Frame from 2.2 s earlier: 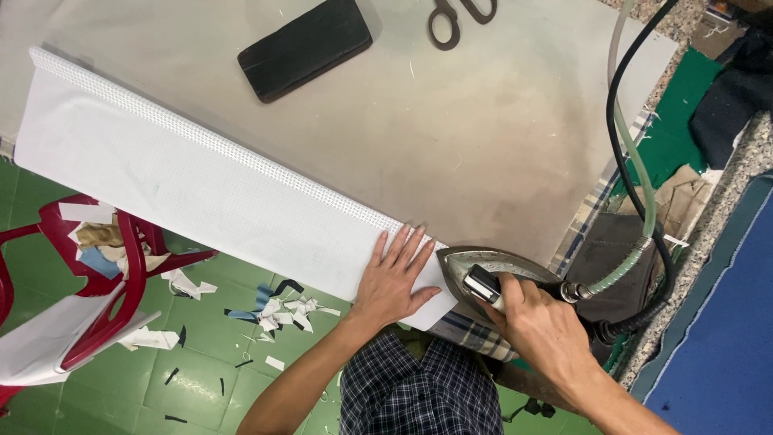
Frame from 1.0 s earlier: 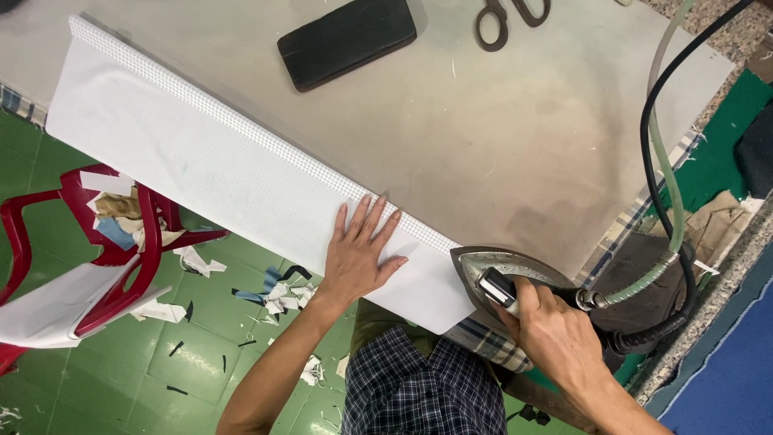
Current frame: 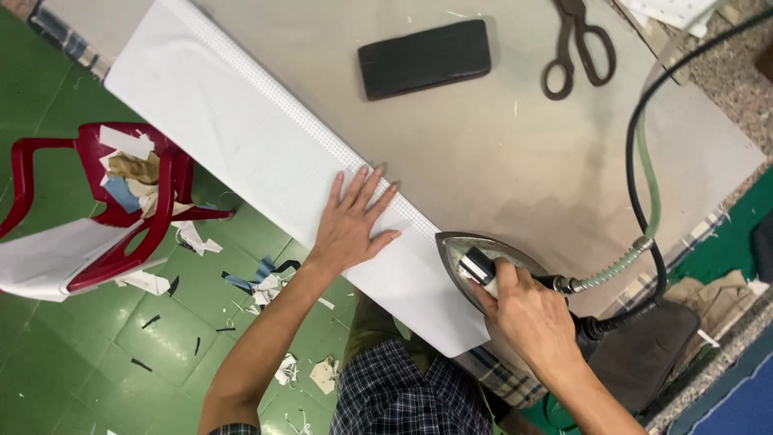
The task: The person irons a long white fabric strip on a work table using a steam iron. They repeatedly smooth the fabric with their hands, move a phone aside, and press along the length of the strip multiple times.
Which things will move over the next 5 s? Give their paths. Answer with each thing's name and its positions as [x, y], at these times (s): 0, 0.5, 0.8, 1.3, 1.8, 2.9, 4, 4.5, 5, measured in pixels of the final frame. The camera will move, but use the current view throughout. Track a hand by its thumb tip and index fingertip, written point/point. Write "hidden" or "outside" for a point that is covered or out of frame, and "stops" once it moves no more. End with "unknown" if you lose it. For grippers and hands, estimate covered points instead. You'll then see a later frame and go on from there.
steam iron: [498, 274] [503, 275] [496, 265] [486, 248] [490, 249] [492, 248] [441, 218] [433, 207] [448, 172]
black phone-like rectangular block: [424, 59] [424, 59] [424, 59] [424, 59] [424, 59] [424, 59] [426, 42] outside [396, 387]
left hand: [402, 231]/[398, 183] [402, 230]/[398, 183] [400, 229]/[396, 182] [353, 179]/[349, 135] [335, 167]/[329, 125] [358, 205]/[355, 162] [418, 113]/[427, 49] [352, 59]/outside [416, 345]/[399, 306]
right hand: [472, 287]/[504, 269] [472, 288]/[505, 269] [462, 274]/[494, 262] [437, 247]/[471, 243] [434, 266]/[463, 229] [429, 245]/[460, 214] [370, 186]/[403, 171] [374, 186]/[396, 167] [412, 217]/[440, 207]

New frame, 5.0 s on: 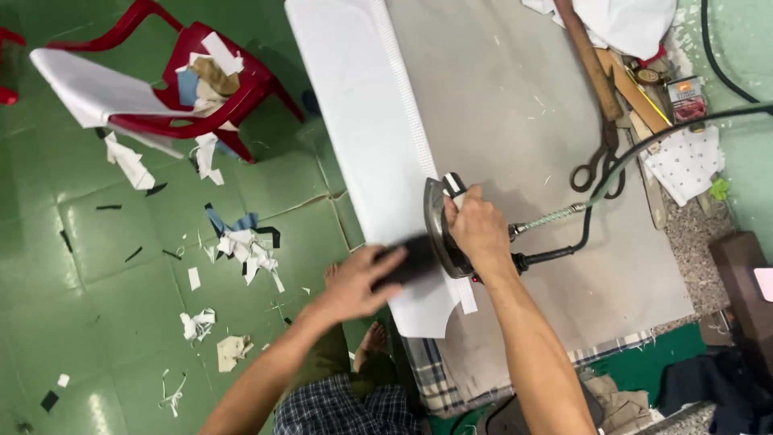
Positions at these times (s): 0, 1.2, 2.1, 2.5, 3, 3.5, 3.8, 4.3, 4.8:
steam iron: [452, 227] [465, 214] [465, 214] [465, 214] [465, 214] [454, 235] [448, 244] [444, 276] [504, 304]
black phone-like rectangular block: [408, 262] outside hidden hidden [447, 375] [439, 371] [362, 269] [415, 162] [454, 252]
left hand: [399, 289]/[405, 251] outside outside outside/[208, 401] [492, 397]/[495, 348] [438, 385]/[456, 367] [370, 298]/[384, 253] [405, 191]/[436, 172] [434, 271]/[473, 270]
right hand: [446, 198]/[467, 205] outside outside unknown

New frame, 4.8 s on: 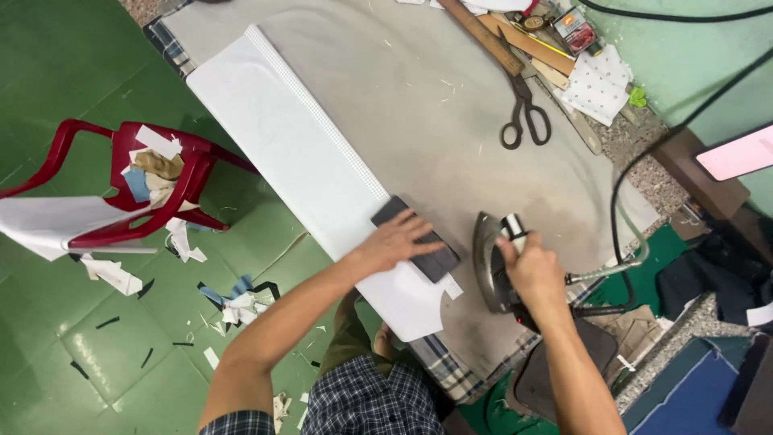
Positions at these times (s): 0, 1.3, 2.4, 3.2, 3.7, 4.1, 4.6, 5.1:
steam iron: [502, 266] [526, 260] [423, 241] [408, 224] [382, 183] [372, 168] [378, 177] [353, 145]
black phone-like rectangular block: [415, 239] [469, 306] [451, 315] stops
left hand: [408, 263]/[441, 248] [443, 314]/[493, 314] [334, 174]/[339, 142] [335, 172]/[340, 143] [294, 113]/[294, 85] [307, 151]/[312, 119] [316, 152]/[319, 119] [309, 133]/[315, 107]
right hand: [498, 241]/[525, 252] [521, 228]/[537, 219] [386, 211]/[409, 201] [385, 210]/[403, 190] [364, 176]/[382, 149] [403, 203]/[392, 183] [367, 183]/[387, 162] [340, 148]/[364, 145]

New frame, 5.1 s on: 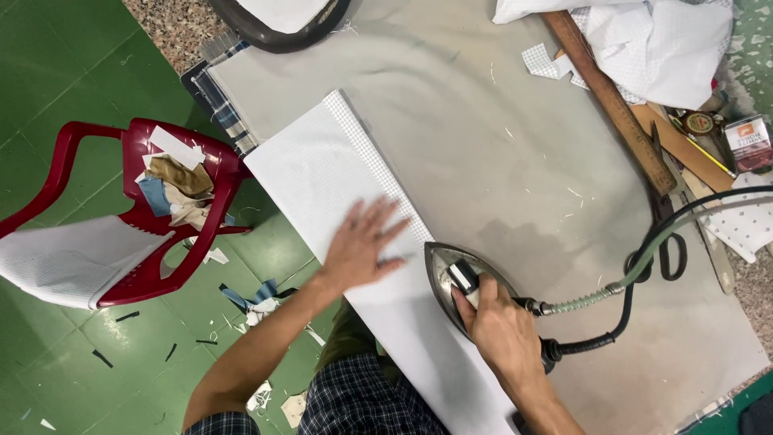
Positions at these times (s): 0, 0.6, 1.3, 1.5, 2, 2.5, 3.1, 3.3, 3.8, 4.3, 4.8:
steam iron: [471, 294] [473, 296] [472, 293] [469, 289] [443, 245] [438, 245] [438, 245] [438, 244] [437, 243] [436, 240] [413, 200]
left hand: [411, 261]/[414, 216] [379, 248]/[382, 202] [390, 240]/[400, 199] [390, 238]/[399, 199] [391, 237]/[397, 198] [354, 181]/[349, 136] [370, 205]/[378, 162] [372, 204]/[379, 162] [372, 202]/[379, 163] [372, 199]/[379, 162] [349, 162]/[354, 124]
right hand: [454, 296]/[484, 292] [509, 359]/[493, 334] [455, 298]/[481, 268] [452, 289]/[481, 273] [432, 238]/[455, 235] [426, 235]/[452, 235] [422, 237]/[453, 222] [423, 237]/[454, 223] [424, 238]/[454, 229] [427, 234]/[455, 225] [404, 191]/[428, 185]

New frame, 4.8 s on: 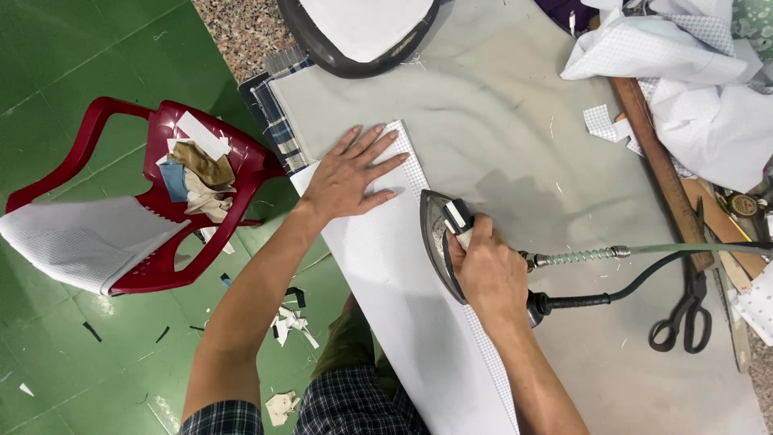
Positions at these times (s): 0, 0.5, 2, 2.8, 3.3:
steam iron: [460, 247] [460, 247] [455, 236] [443, 212] [429, 176]
left hand: [397, 195]/[407, 157] [397, 195]/[407, 158] [396, 182]/[401, 144] [393, 177]/[395, 127] [390, 173]/[389, 124]
right hand: [453, 236]/[475, 232] [455, 240]/[474, 210] [444, 220]/[475, 220] [430, 196]/[463, 197] [422, 155]/[456, 151]

